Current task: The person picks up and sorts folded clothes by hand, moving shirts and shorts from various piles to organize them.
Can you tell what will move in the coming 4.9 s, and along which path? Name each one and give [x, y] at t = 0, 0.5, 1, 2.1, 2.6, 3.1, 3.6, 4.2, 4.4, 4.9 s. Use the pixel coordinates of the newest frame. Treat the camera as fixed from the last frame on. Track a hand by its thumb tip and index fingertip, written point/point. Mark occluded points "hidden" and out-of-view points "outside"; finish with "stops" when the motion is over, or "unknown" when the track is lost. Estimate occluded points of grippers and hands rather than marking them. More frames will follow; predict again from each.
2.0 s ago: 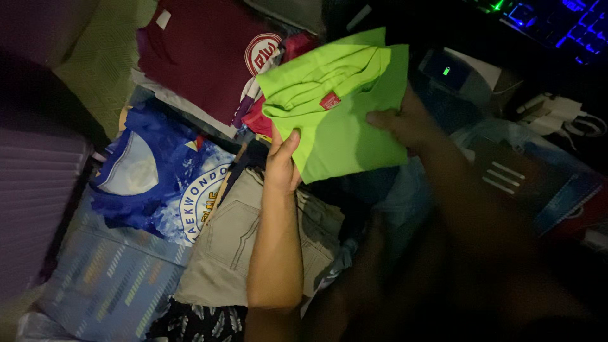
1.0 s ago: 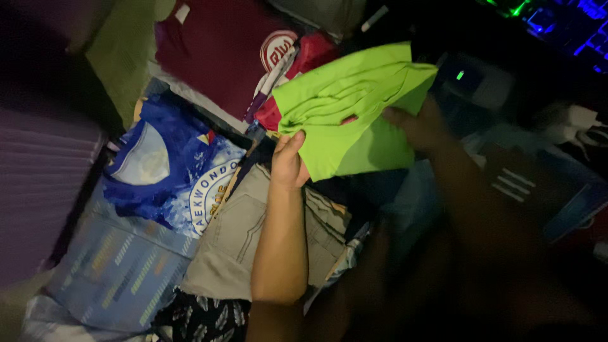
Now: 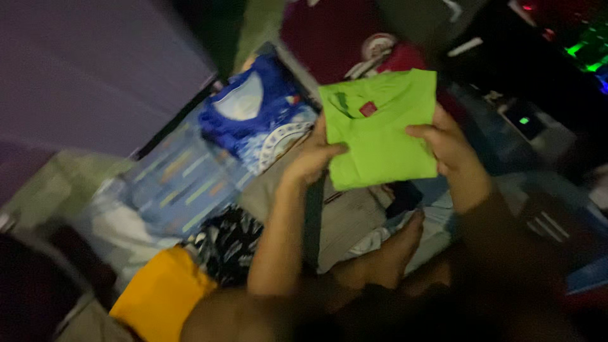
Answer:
lime green folded shirt: [380, 128] [260, 119] [251, 118] [270, 109] stops
red folded shirt with white print: [404, 59] [404, 59] [404, 59] [404, 59] [404, 59] [413, 91] [413, 89] [401, 115] [404, 113] [427, 99]
left hand: [346, 151]/[335, 100] [246, 143]/[216, 115] [257, 147]/[227, 123] [404, 142]/[401, 109] [401, 148]/[399, 115] [401, 158]/[398, 154] [348, 109]/[380, 98] [369, 110]/[378, 98] [368, 117]/[373, 110] [375, 118]/[400, 73]
right hand: [409, 130]/[406, 94] [284, 101]/[278, 81] [266, 126]/[259, 98] [403, 163]/[409, 121] [410, 155]/[401, 126] [419, 126]/[414, 116] [416, 121]/[412, 110] [433, 106]/[427, 110] [431, 112]/[435, 95] [441, 109]/[458, 82]

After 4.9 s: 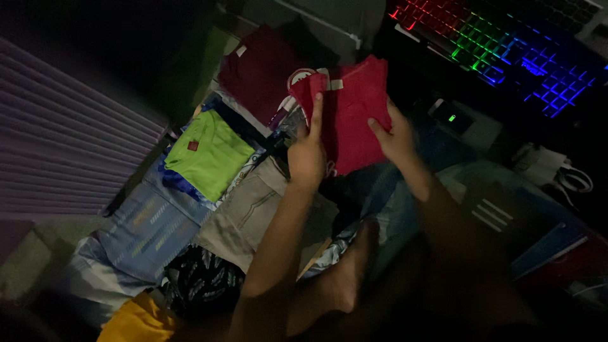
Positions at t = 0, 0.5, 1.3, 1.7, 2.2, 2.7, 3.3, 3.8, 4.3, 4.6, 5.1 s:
red folded shirt with white print: [345, 116] [322, 121] [216, 160] [199, 161] [206, 153] stops
gray striped folded shirt: [291, 125] [291, 125] [291, 125] [291, 125] [291, 125] [291, 125] [291, 125] [291, 125] [329, 114] [325, 127] [339, 131]
left hand: [310, 139]/[315, 97] [289, 144]/[298, 109] [214, 184]/[194, 167] [210, 169]/[184, 149] [222, 169]/[205, 156] [300, 165]/[295, 139] [352, 170]/[342, 124] [352, 163]/[344, 128] [305, 141]/[315, 127] [317, 140]/[299, 119] [327, 142]/[313, 107]
right hand: [369, 119]/[379, 92] [348, 125]/[356, 97] [232, 132]/[220, 112] [221, 162]/[199, 143] [218, 166]/[205, 140] [305, 146]/[301, 118] [362, 165]/[354, 124] [359, 155]/[348, 142] [358, 137]/[350, 123] [347, 163]/[339, 145] [367, 120]/[361, 124]

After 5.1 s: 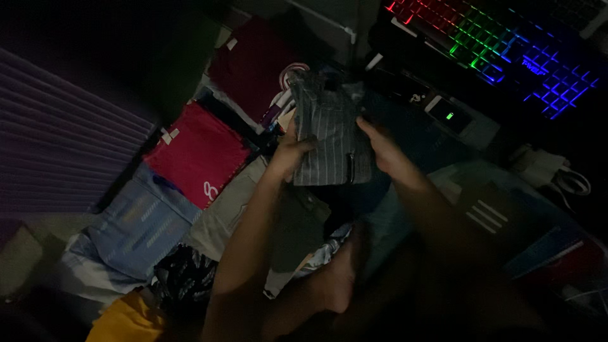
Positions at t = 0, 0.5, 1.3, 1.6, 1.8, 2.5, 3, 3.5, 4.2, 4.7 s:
gray striped folded shirt: [329, 131] [300, 130] [223, 144] [217, 142] [225, 140] stops
gray folded shorts: [261, 228] [261, 228] [261, 228] [261, 228] [261, 228] [261, 228] [261, 228] [261, 228] [261, 228] [274, 232]
left hand: [316, 142]/[303, 106] [271, 151]/[248, 116] [194, 175]/[176, 156] [203, 162]/[181, 146] [213, 162]/[193, 148] [218, 162]/[195, 146] [223, 164]/[202, 148] [248, 199]/[230, 181] [254, 222]/[227, 203] [252, 223]/[241, 204]
right hand: [357, 119]/[353, 123] [317, 124]/[324, 101] [208, 130]/[214, 107] [207, 151]/[191, 127] [210, 156]/[199, 136] [213, 155]/[200, 134] [215, 156]/[204, 136] [272, 186]/[265, 169] [287, 218]/[279, 192] [273, 223]/[257, 188]

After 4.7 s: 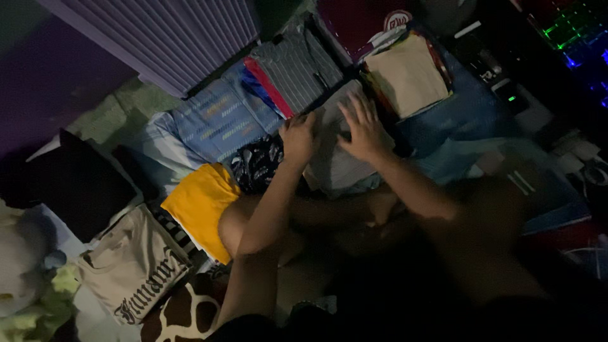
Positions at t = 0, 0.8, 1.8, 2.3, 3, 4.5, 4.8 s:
gray folded shorts: [342, 141] [335, 152] [338, 138] [337, 135] [333, 136] [334, 138] [336, 139]
left hand: [316, 134]/[313, 114] [303, 163]/[297, 139] [300, 139]/[287, 128] [307, 138]/[292, 127] [314, 151]/[295, 132] [325, 150]/[311, 121] [322, 152]/[317, 124]
right hand: [337, 137]/[339, 100] [355, 146]/[346, 131] [317, 191]/[318, 144] [319, 175]/[322, 142] [343, 147]/[371, 116] [349, 145]/[367, 113] [362, 135]/[374, 102]

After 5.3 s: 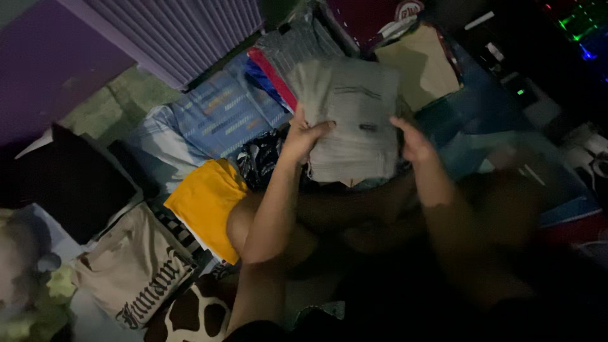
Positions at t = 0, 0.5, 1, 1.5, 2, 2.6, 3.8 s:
gray folded shorts: [350, 119] [346, 132] [355, 123] [358, 106] [365, 111] [367, 95] [250, 93]
left hand: [332, 127]/[316, 91] [332, 134]/[311, 118] [325, 118]/[313, 114] [320, 108]/[298, 103] [305, 102]/[324, 89] [322, 125]/[306, 117] [200, 88]/[202, 88]
right hand: [391, 117]/[393, 115] [375, 133]/[393, 121] [390, 112]/[401, 119] [405, 81]/[391, 95] [407, 82]/[396, 87] [417, 100]/[404, 107] [282, 85]/[284, 59]

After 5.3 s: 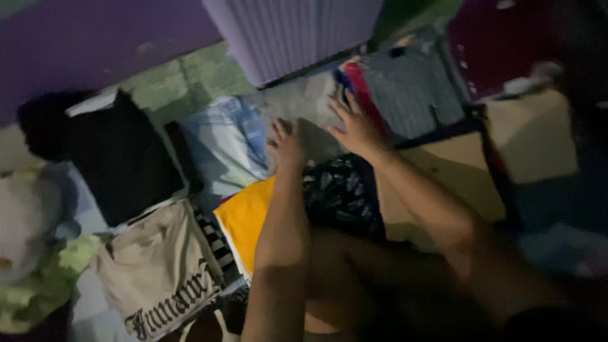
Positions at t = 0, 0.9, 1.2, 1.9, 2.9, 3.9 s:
gray folded shorts: [304, 116] [348, 117] stops
left hand: [304, 141]/[298, 116] [422, 165]/[421, 135] [420, 149]/[424, 127] [435, 145]/[433, 133] [427, 152]/[429, 124] [474, 192]/[478, 161]
right hand: [331, 130]/[332, 100] [443, 180]/[463, 153] [443, 184]/[464, 155] [454, 178]/[472, 158] [484, 176]/[489, 163] [538, 148]/[527, 158]

